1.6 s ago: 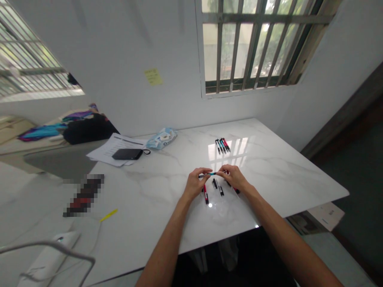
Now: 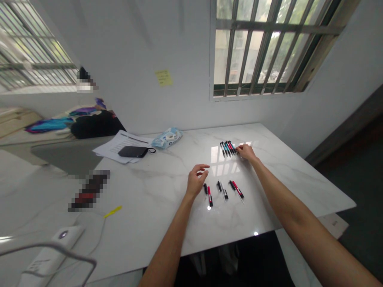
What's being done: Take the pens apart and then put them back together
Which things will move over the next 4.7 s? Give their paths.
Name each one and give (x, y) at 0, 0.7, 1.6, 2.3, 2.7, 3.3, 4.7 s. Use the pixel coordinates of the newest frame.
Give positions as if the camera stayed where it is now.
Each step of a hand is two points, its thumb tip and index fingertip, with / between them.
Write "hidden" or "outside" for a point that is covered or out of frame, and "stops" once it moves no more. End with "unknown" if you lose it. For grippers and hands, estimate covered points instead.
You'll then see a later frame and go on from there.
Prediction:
black pen grip section: (232, 185) (232, 185) (232, 184) (218, 176) (212, 171) (211, 173) (213, 174)
left hand: (207, 171)/(209, 168) (209, 172)/(212, 169) (210, 172)/(212, 169) (219, 178)/(216, 174) (215, 175)/(214, 171) (214, 174)/(215, 172) (215, 175)/(217, 173)
right hand: (238, 148)/(236, 150) (237, 187)/(230, 176) (234, 188)/(227, 177) (224, 184)/(220, 171) (227, 173)/(225, 173) (220, 172)/(221, 167) (220, 172)/(219, 169)

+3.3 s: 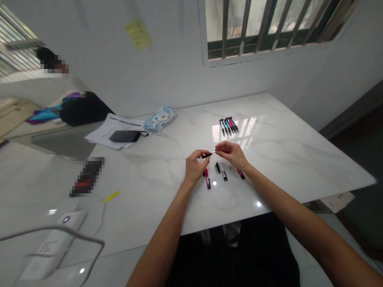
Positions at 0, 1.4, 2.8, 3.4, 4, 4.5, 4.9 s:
red pen barrel: (241, 174) (241, 174) (241, 174) (241, 174) (241, 174) (238, 173) (229, 163)
black pen grip section: (206, 155) (208, 156) (210, 156) (210, 156) (210, 151) (203, 148) (205, 149)
left hand: (209, 157)/(211, 154) (211, 158)/(213, 155) (212, 158)/(213, 152) (213, 158)/(213, 153) (212, 154)/(210, 148) (207, 151)/(204, 146) (210, 154)/(207, 149)
right hand: (216, 153)/(217, 148) (215, 154)/(215, 150) (216, 155)/(216, 155) (217, 154)/(219, 158) (216, 160)/(215, 158) (246, 179)/(233, 157) (235, 169)/(226, 148)

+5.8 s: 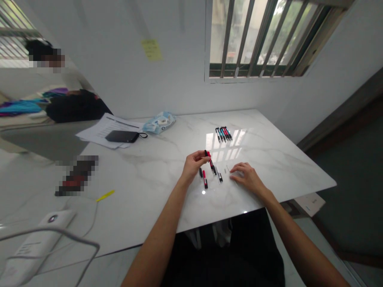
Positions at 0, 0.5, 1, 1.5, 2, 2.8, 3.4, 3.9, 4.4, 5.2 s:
red pen barrel: (211, 162) (211, 162) (211, 164) (211, 162) (212, 163) (212, 163) (203, 159) (199, 158) stops
thin pen ink refill: hidden (231, 175) (231, 175) (231, 175) (238, 156) (216, 151) (211, 152) stops
left hand: (210, 158)/(210, 154) (214, 161)/(213, 157) (215, 163)/(214, 159) (214, 162)/(213, 158) (215, 162)/(213, 158) (216, 163)/(214, 159) (207, 158)/(208, 155) (203, 156)/(206, 154) (199, 157)/(202, 155) (200, 157)/(203, 155)
right hand: (232, 176)/(231, 174) (225, 156)/(223, 155) (214, 157)/(214, 158) (226, 170)/(227, 166) (237, 155)/(234, 153) (216, 149)/(216, 148) (227, 169)/(226, 170) (224, 153)/(220, 151) (218, 146)/(219, 144) (212, 151)/(213, 146)

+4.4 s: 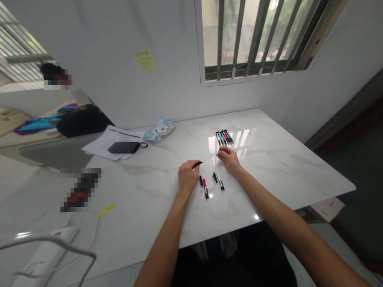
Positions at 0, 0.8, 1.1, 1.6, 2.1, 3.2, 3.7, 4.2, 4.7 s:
black pen grip section: (199, 163) (200, 164) (204, 164) (222, 147) (216, 157) (210, 163) stops
right hand: (219, 153)/(220, 150) (213, 157)/(214, 153) (207, 167)/(206, 161) (222, 147)/(221, 143) (214, 159)/(212, 157) (211, 163)/(211, 164) (212, 164)/(211, 161) (212, 163)/(211, 161) (210, 163)/(212, 165)

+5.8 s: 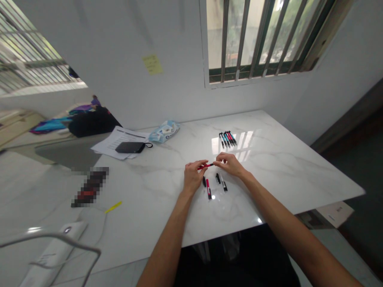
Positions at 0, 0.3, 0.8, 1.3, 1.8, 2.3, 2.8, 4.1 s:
red pen barrel: (203, 166) (204, 165) (203, 167) (244, 136) (235, 137) stops
black pen grip section: (211, 164) (212, 164) (210, 165) (245, 143) (240, 141) (237, 142) stops
black pen grip section: (218, 179) (218, 179) (218, 179) (218, 179) (218, 179) (218, 179) (218, 179) (203, 163)
left hand: (207, 167)/(208, 161) (207, 167)/(209, 161) (203, 163)/(202, 156) (198, 163)/(200, 158) (197, 165)/(199, 158) (198, 165)/(200, 159) (200, 165)/(203, 160) (206, 165)/(205, 164)
right hand: (213, 163)/(216, 165) (214, 161)/(217, 163) (212, 165)/(215, 165) (245, 142)/(246, 141) (239, 141)/(239, 139) (237, 142)/(235, 140) (222, 186)/(211, 170) (213, 160)/(213, 155)

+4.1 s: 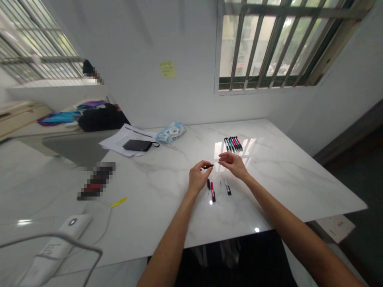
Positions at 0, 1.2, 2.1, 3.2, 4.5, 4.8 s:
silver pen barrel: (227, 187) (227, 187) (227, 187) (228, 185) (211, 168) (211, 169)
right hand: (219, 163)/(219, 158) (219, 169)/(218, 164) (220, 166)/(221, 173) (232, 196)/(223, 176) (223, 183)/(222, 180) (219, 185)/(218, 185)

